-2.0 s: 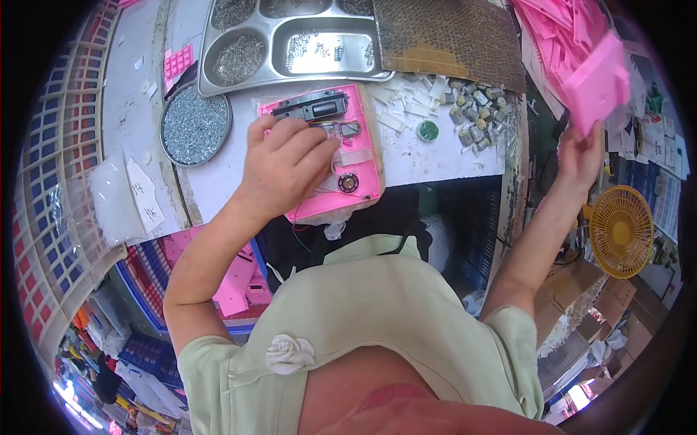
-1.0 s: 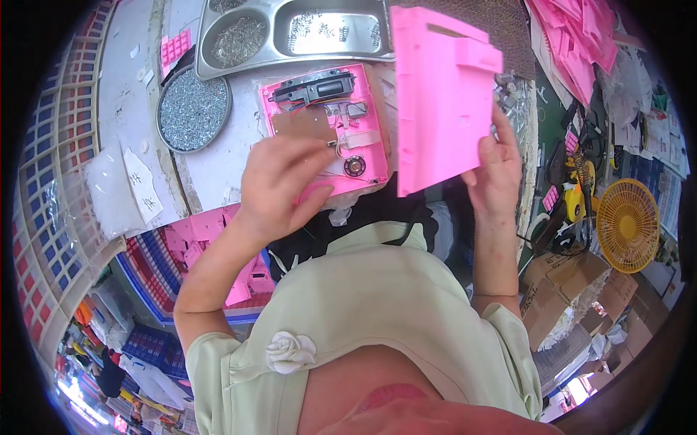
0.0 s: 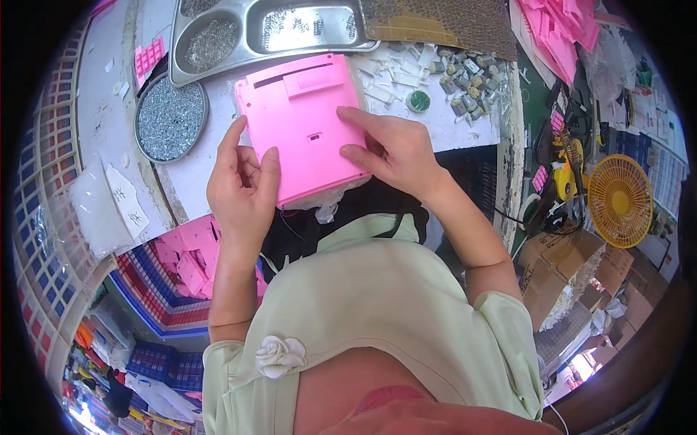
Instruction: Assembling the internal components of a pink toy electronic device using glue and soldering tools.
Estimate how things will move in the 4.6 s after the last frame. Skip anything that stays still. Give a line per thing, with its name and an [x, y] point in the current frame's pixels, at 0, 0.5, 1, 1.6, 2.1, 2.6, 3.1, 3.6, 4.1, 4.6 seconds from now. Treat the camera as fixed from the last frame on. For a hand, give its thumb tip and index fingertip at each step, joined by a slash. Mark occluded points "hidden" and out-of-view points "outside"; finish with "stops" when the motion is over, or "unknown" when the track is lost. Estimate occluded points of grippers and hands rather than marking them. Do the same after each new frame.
left hand: [272, 152]/[244, 120] [273, 161]/[258, 136] [285, 178]/[264, 148] [167, 126]/[166, 126] [161, 109]/[156, 114] [155, 104]/[150, 115] [229, 135]/[228, 131] [251, 109]/[245, 119] [247, 123]/[232, 132] [184, 125]/[178, 123]
right hand: [344, 152]/[342, 112] [351, 153]/[338, 114] [355, 156]/[334, 122] [315, 111]/[282, 99] [169, 90]/[178, 83] [161, 83]/[163, 76] [339, 54]/[338, 47] [239, 66]/[235, 57] [182, 92]/[183, 86] [363, 104]/[363, 99]

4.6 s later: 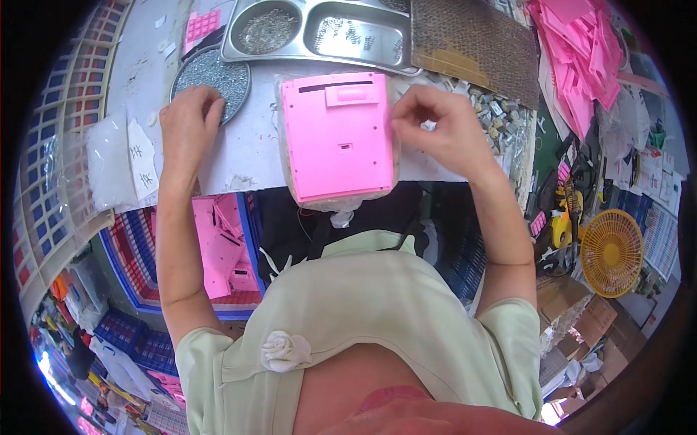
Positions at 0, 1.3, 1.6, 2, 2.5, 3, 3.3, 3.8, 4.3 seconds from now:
gray electric screwdriver: hidden hidden hidden hidden [508, 206] [498, 235] [531, 243] [554, 236] [569, 230]
left hand: [219, 101]/[213, 98] [262, 110]/[256, 97] [210, 99]/[205, 95] [204, 89]/[199, 87] [205, 86]/[195, 93] [342, 168]/[337, 166] [360, 163]/[362, 160] [354, 163]/[353, 159] [374, 192]/[378, 180]
right hand: [397, 123]/[397, 118] [421, 85]/[425, 72] [455, 57]/[465, 38] unknown

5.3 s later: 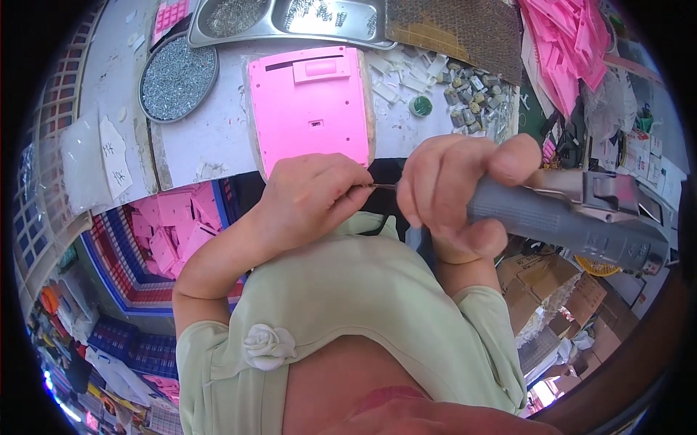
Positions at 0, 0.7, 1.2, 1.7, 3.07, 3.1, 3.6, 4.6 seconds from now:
gray electric screwdriver: [555, 217] [560, 228] [553, 225] [486, 215] [482, 13] [474, 15] outside outside
left hand: [362, 192]/[364, 182] [345, 185]/[350, 179] [332, 166]/[332, 159] [329, 141]/[320, 137] [332, 151]/[332, 138] [333, 153]/[334, 139] [320, 137]/[317, 124] [198, 83]/[192, 81]
right hand: [475, 268]/[500, 165] [504, 274]/[551, 196] [484, 259]/[502, 173] [387, 204]/[398, 167] [352, 33]/[377, 22] [345, 23]/[371, 14] [377, 45]/outside [241, 33]/[223, 8]

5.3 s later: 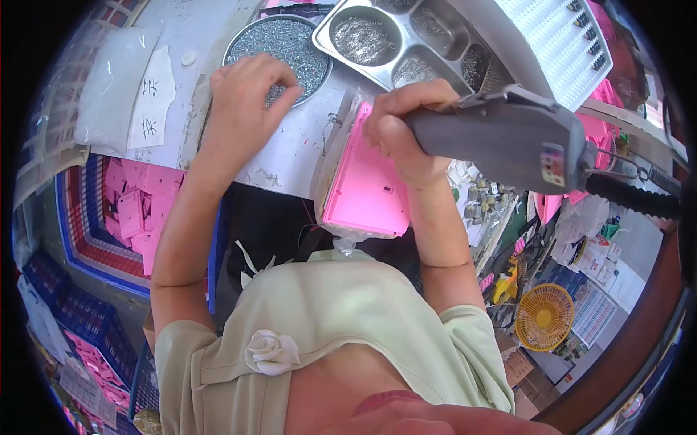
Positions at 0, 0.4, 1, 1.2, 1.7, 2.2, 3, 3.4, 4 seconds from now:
gray electric screwdriver: [492, 138] [554, 199] [478, 231] [456, 229] [484, 218] [506, 269] [461, 217] [480, 252] [442, 276]
left hand: [295, 88]/[287, 84] [347, 165]/[350, 154] [288, 74]/[284, 65] [288, 66]/[279, 64] [325, 185]/[323, 176] [338, 202]/[327, 202] [294, 169]/[293, 164] [323, 196]/[327, 187] [330, 203]/[356, 187]
right hand: [374, 121]/[391, 105] [446, 183]/[495, 62] [357, 220]/[379, 170] [338, 202]/[360, 180] [366, 198]/[388, 146] [416, 261]/[441, 176] [338, 202]/[361, 178] [362, 239]/[381, 177] [338, 255]/[363, 228]

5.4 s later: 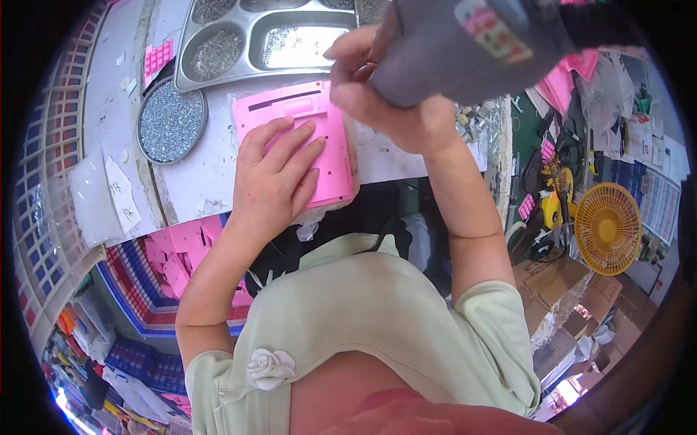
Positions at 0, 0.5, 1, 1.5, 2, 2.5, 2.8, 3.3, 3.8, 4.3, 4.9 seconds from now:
pink plastic back cover: [310, 136] [310, 136] [310, 136] [185, 231] hidden hidden hidden hidden hidden hidden hidden
gray electric screwdriver: [463, 46] [450, 66] [481, 158] [586, 137] [507, 24] outside outside outside outside outside [538, 11]
left hand: [307, 173]/[318, 142] [305, 173]/[321, 141] [313, 168]/[321, 139] [155, 247]/[138, 238] [152, 272]/[133, 255] unknown
right hand: [337, 94]/[343, 48] [336, 93]/[346, 66] [360, 166]/[370, 140] [476, 126]/[484, 66] [417, 41]/outside outside outside outside outside [469, 1]/outside [466, 17]/outside

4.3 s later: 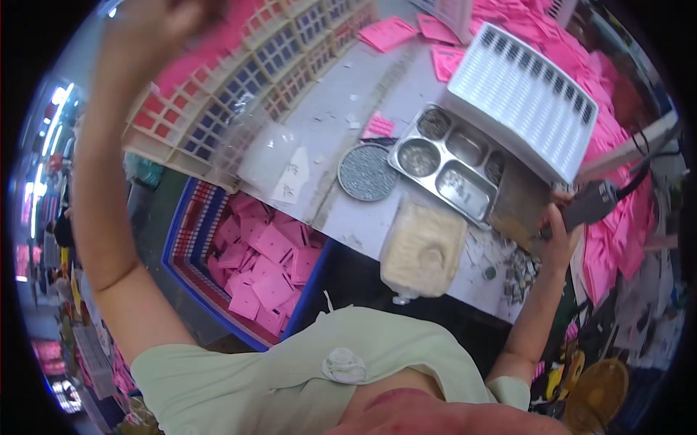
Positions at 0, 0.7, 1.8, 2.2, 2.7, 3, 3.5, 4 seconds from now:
pink toy housing with circuit board and loose wires: [212, 22] [358, 121] [423, 244] stops
pink toy housing with cartoon keypad face: [227, 15] [361, 106] [346, 153] stops
left hand: [248, 15]/outside [351, 135]/[347, 110] [376, 252]/[384, 250] [362, 265]/[371, 259] [295, 327]/[294, 328] [294, 326]/[293, 328] [349, 280]/[353, 271] [395, 291]/[404, 285]
right hand: [555, 209]/[560, 197] [550, 219]/[554, 207] [450, 264]/[446, 243] [453, 260]/[461, 258] [455, 242]/[466, 248] [455, 241]/[466, 246] [466, 250]/[468, 255] [416, 297]/[422, 276]

